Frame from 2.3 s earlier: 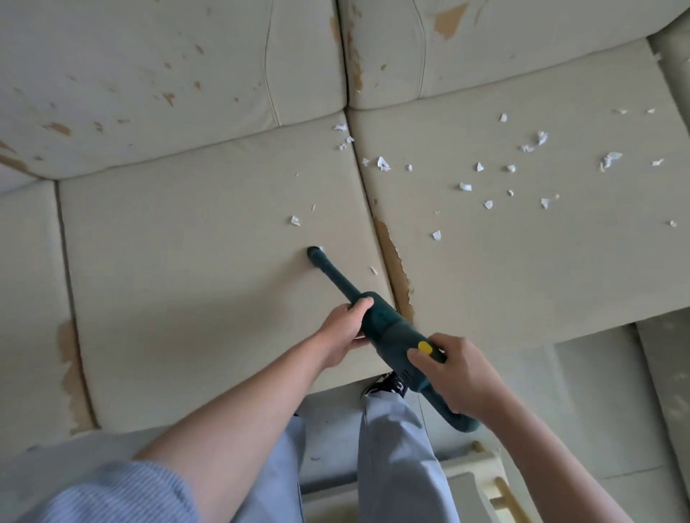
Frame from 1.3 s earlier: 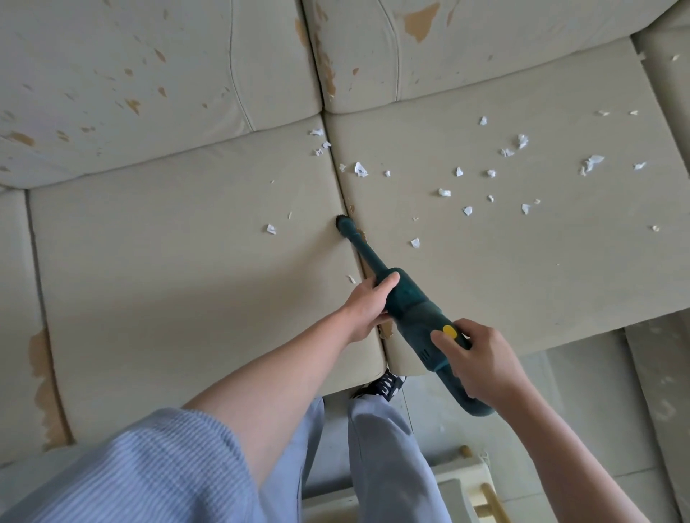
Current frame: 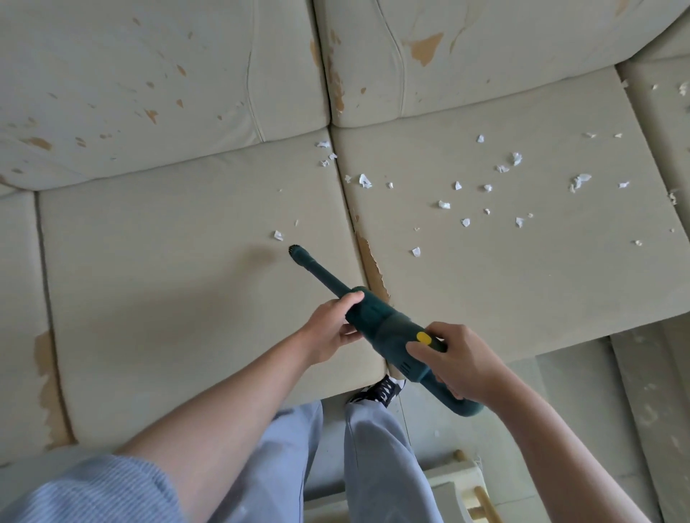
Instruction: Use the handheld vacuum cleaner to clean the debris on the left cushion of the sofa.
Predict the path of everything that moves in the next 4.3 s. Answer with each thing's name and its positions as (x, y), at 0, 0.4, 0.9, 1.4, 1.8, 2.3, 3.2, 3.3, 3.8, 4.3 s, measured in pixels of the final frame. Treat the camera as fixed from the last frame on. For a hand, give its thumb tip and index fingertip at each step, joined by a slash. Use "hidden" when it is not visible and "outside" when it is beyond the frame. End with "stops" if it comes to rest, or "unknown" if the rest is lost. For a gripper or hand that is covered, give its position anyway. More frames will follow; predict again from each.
dark green handheld vacuum cleaner: (388, 330) (348, 302) (361, 287) (343, 252) (377, 211) (408, 229) (424, 245) (436, 251) (448, 240) (500, 252)
left hand: (361, 294)/(368, 301) (327, 270)/(334, 277) (341, 252)/(345, 260) (329, 215)/(335, 226) (365, 174)/(367, 190) (383, 198)/(384, 213) (404, 209)/(406, 223) (417, 213)/(419, 228) (422, 205)/(425, 218) (471, 212)/(466, 231)
right hand: (413, 345)/(428, 359) (362, 311)/(377, 325) (374, 294)/(386, 309) (354, 265)/(365, 280) (392, 214)/(400, 229) (431, 228)/(443, 242) (446, 252)/(457, 271) (460, 257)/(474, 276) (474, 245)/(485, 261) (539, 254)/(556, 278)

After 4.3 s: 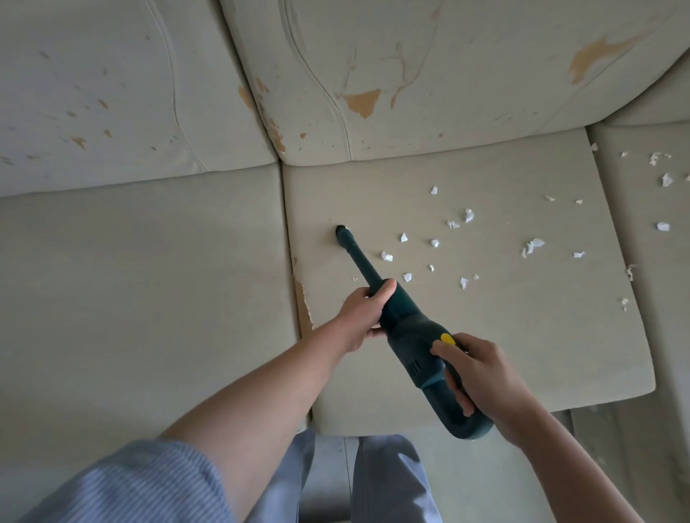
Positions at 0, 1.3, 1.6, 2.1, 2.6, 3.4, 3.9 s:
dark green handheld vacuum cleaner: (411, 329) (458, 374) (458, 408) (455, 445) (496, 353) (514, 350) (558, 370)
left hand: (394, 278)/(392, 294) (423, 330)/(430, 341) (422, 360)/(429, 371) (419, 390)/(427, 401) (462, 307)/(465, 315) (472, 308)/(472, 321) (515, 327)/(517, 336)
right hand: (439, 345)/(452, 374) (495, 392)/(511, 412) (494, 427)/(521, 455) (490, 472)/(516, 501) (533, 376)/(551, 395) (557, 370)/(585, 392) (609, 399)/(633, 419)

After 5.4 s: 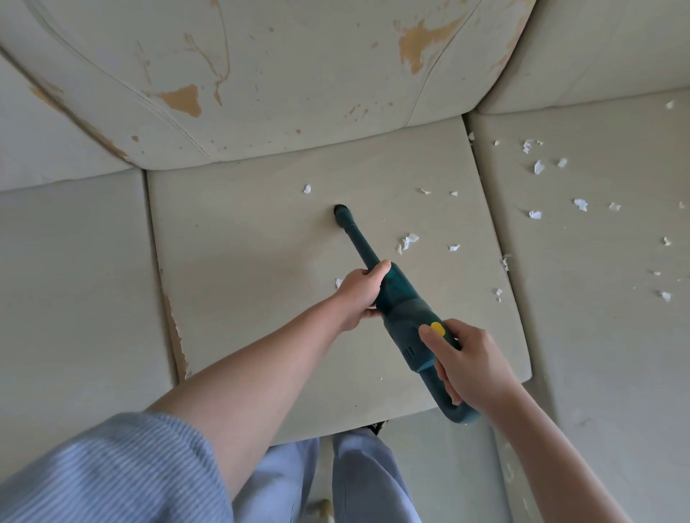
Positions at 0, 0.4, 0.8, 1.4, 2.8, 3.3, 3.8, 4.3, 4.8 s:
dark green handheld vacuum cleaner: (405, 312) (359, 274) (393, 334) (438, 390) (446, 414) (410, 423) (512, 500) (579, 484) (538, 360)
left hand: (386, 262)/(388, 280) (342, 225)/(346, 247) (375, 281)/(376, 301) (408, 334)/(416, 346) (401, 371)/(420, 378) (375, 369)/(385, 373) (464, 434)/(471, 441) (522, 413)/(526, 419) (500, 300)/(496, 314)
right hand: (424, 329)/(439, 358) (370, 283)/(386, 308) (415, 350)/(423, 377) (467, 417)/(485, 441) (466, 477)/(493, 490) (434, 461)/(454, 477) outside outside (581, 393)/(588, 407)

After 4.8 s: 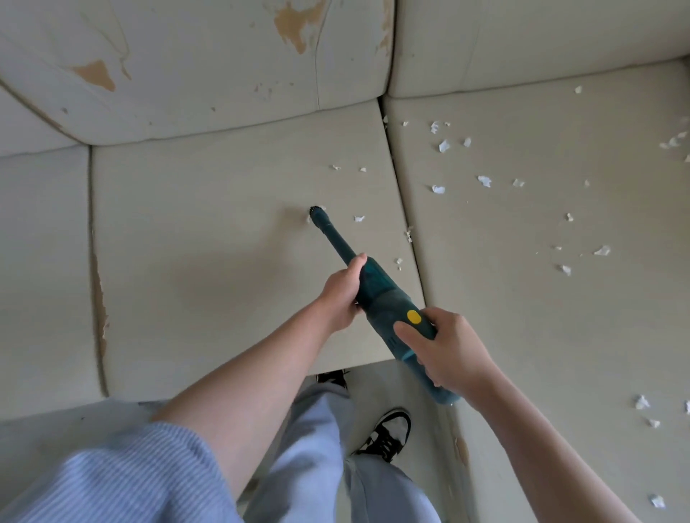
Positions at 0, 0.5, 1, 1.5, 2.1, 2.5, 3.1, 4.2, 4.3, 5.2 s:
dark green handheld vacuum cleaner: (386, 304) (368, 287) (398, 280) (381, 279) (376, 262) (360, 273) (330, 267) (445, 265) (438, 245) (443, 261)
left hand: (367, 254)/(373, 271) (346, 246)/(355, 265) (369, 241)/(384, 257) (352, 256)/(366, 267) (344, 242)/(360, 248) (336, 244)/(346, 264) (309, 245)/(316, 260) (427, 229)/(426, 242) (421, 209)/(422, 223) (425, 225)/(427, 241)
right hand: (398, 324)/(409, 339) (381, 294)/(392, 309) (418, 296)/(432, 307) (403, 303)/(416, 310) (389, 292)/(401, 296) (377, 302)/(396, 303) (344, 280)/(365, 286) (469, 278)/(482, 303) (458, 251)/(471, 274) (464, 264)/(478, 289)

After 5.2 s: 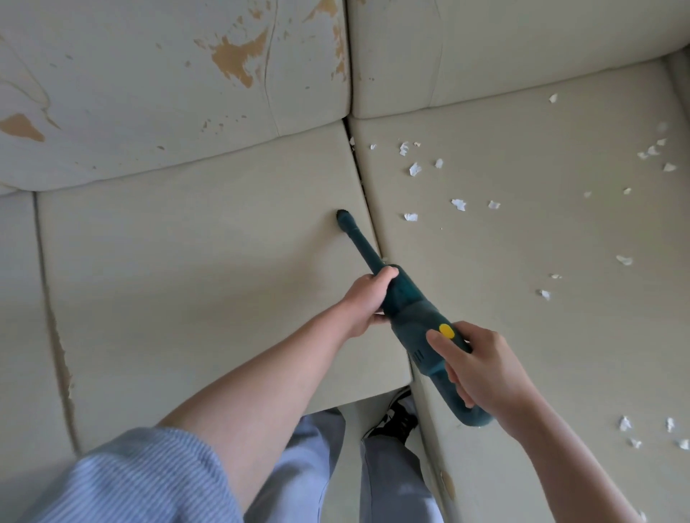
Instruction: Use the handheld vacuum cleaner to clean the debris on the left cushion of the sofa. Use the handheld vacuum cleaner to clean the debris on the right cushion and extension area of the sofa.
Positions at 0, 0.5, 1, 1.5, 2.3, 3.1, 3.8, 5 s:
dark green handheld vacuum cleaner: (413, 316) (471, 380) (487, 407) (505, 412) (412, 203) (436, 263) (445, 218) (511, 264)
left hand: (395, 270)/(399, 283) (442, 323)/(446, 337) (449, 346)/(450, 359) (467, 352)/(465, 364) (397, 164)/(395, 183) (414, 219)/(417, 241) (428, 175)/(428, 196) (496, 213)/(491, 234)
right hand: (432, 332)/(446, 360) (504, 397)/(526, 433) (531, 429)/(552, 462) (553, 434)/(576, 468) (437, 209)/(444, 217) (464, 271)/(474, 282) (472, 233)/(478, 241) (541, 284)/(544, 296)

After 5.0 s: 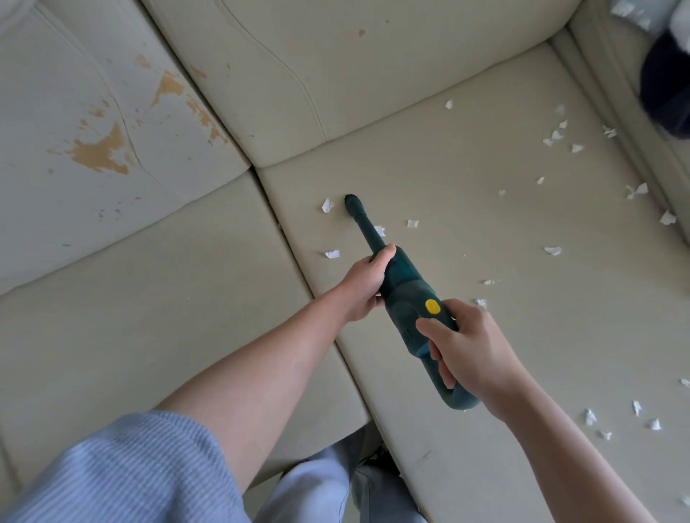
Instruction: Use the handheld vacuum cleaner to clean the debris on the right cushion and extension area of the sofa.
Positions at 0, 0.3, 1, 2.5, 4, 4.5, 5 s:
dark green handheld vacuum cleaner: (410, 299) (381, 302) (416, 359) (465, 386) (526, 355) (532, 320) (551, 298)
left hand: (394, 245)/(399, 262) (367, 249)/(372, 265) (387, 299)/(394, 312) (436, 322)/(437, 335) (519, 290)/(504, 303) (523, 261)/(507, 276) (541, 247)/(528, 259)
right hand: (427, 325)/(432, 335) (400, 327)/(407, 336) (445, 396)/(451, 405) (501, 430)/(510, 442) (565, 393)/(568, 412) (573, 355)/(576, 367) (591, 329)/(585, 340)

